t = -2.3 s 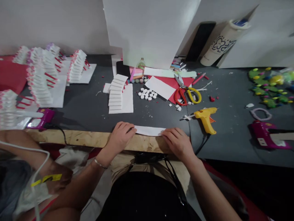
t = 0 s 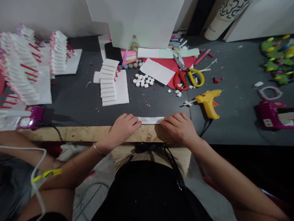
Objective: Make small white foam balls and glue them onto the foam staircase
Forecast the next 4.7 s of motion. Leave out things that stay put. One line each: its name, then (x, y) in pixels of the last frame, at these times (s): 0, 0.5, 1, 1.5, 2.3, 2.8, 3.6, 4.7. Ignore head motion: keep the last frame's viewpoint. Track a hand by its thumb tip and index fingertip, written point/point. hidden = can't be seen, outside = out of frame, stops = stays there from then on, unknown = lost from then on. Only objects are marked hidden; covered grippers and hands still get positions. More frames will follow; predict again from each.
left hand: (138, 125)/(138, 125) (141, 125)/(139, 126) (142, 124)/(139, 125) (142, 122)/(139, 124) (139, 121)/(152, 124) (142, 123)/(150, 125) (136, 122)/(132, 124) (143, 123)/(142, 124)
right hand: (163, 124)/(159, 125) (163, 123)/(162, 124) (163, 122)/(163, 124) (164, 121)/(165, 123) (163, 119)/(165, 118) (157, 124)/(154, 125) (157, 124)/(155, 125) (157, 123)/(158, 124)

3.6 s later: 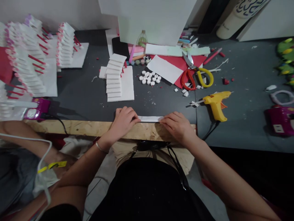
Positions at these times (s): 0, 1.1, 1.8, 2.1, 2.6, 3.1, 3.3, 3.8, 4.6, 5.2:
left hand: (140, 119)/(136, 121) (147, 120)/(146, 121) (146, 119)/(142, 119) (145, 118)/(139, 119) (143, 116)/(138, 117) (134, 115)/(136, 116) (142, 124)/(148, 118) (150, 130)/(153, 122) (141, 119)/(142, 119) (139, 117)/(139, 119)
right hand: (162, 122)/(159, 124) (162, 121)/(163, 122) (163, 117)/(167, 119) (162, 116)/(169, 119) (162, 117)/(169, 119) (160, 117)/(169, 120) (161, 117)/(169, 120) (167, 116)/(170, 119) (165, 121)/(162, 121) (164, 118)/(164, 120)

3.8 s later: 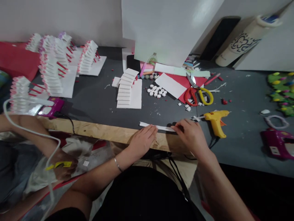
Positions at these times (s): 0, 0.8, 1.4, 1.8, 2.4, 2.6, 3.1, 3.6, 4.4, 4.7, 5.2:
white foam strip: (159, 127) (158, 126) (157, 126) (157, 126) (160, 114) (164, 104) (167, 96) (174, 97) (217, 68) (167, 103) (176, 99)
left hand: (154, 138)/(158, 131) (146, 126)/(148, 127) (145, 124)/(144, 126) (145, 124)/(144, 125) (147, 118)/(150, 116) (150, 111)/(153, 111) (152, 106)/(152, 105) (153, 103)/(151, 104) (147, 100)/(150, 99) (154, 105)/(156, 101) (151, 103)/(150, 104)
right hand: (172, 126)/(174, 129) (169, 130)/(167, 130) (169, 127)/(169, 129) (169, 125)/(170, 128) (173, 113)/(173, 116) (175, 101)/(176, 102) (153, 103)/(153, 103) (159, 100)/(158, 100) (193, 70)/(189, 75) (152, 107)/(150, 109) (161, 102)/(161, 104)

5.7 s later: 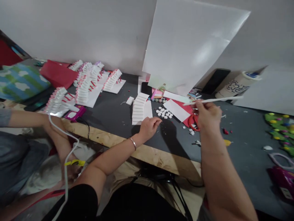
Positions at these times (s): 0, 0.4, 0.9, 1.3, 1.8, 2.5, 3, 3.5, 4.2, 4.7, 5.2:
white foam strip: (213, 100) (242, 92) (182, 120) (182, 122) (185, 121) (184, 122) (184, 123) (181, 121) (187, 124) (190, 129) (189, 129)
left hand: (160, 121)/(161, 123) (162, 123)/(162, 126) (164, 119)/(164, 127) (167, 127)/(163, 129) (163, 123)/(161, 122) (164, 121)/(160, 120) (164, 122)/(163, 121) (166, 123)/(165, 125) (169, 127)/(169, 128) (172, 129)/(168, 128) (170, 128)/(168, 128)
right hand: (193, 100)/(192, 104) (218, 91)/(217, 96) (170, 123)/(168, 124) (168, 124)/(166, 125) (171, 120)/(169, 121) (172, 121)/(171, 122) (172, 122)/(170, 122) (171, 119)/(169, 122) (174, 122)/(172, 123) stops

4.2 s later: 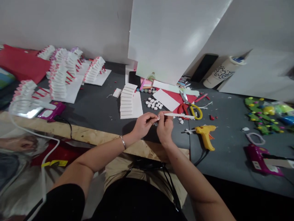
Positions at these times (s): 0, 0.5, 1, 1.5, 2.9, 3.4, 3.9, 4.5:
white foam strip: (175, 115) (178, 120) (177, 120) (176, 119) (179, 120) (178, 116) (175, 121) (175, 115)
left hand: (157, 119)/(158, 121) (161, 121)/(157, 121) (159, 120)/(157, 120) (158, 120)/(158, 120) (162, 116)/(161, 117) (161, 115)/(159, 115) stops

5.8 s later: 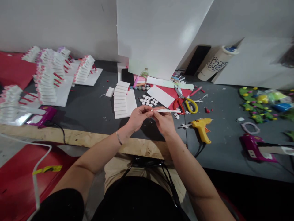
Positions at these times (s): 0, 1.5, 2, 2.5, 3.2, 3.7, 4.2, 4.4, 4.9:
white foam strip: (166, 110) (164, 109) (164, 109) (163, 109) (163, 110) (161, 109) (151, 109) stops
right hand: (152, 111)/(154, 111) (153, 111)/(154, 111) (153, 111)/(155, 110) (154, 112)/(154, 111) (154, 111)/(154, 111) (155, 110)/(156, 110) (158, 110)/(153, 108) (154, 111)/(151, 116) (155, 112)/(152, 112)

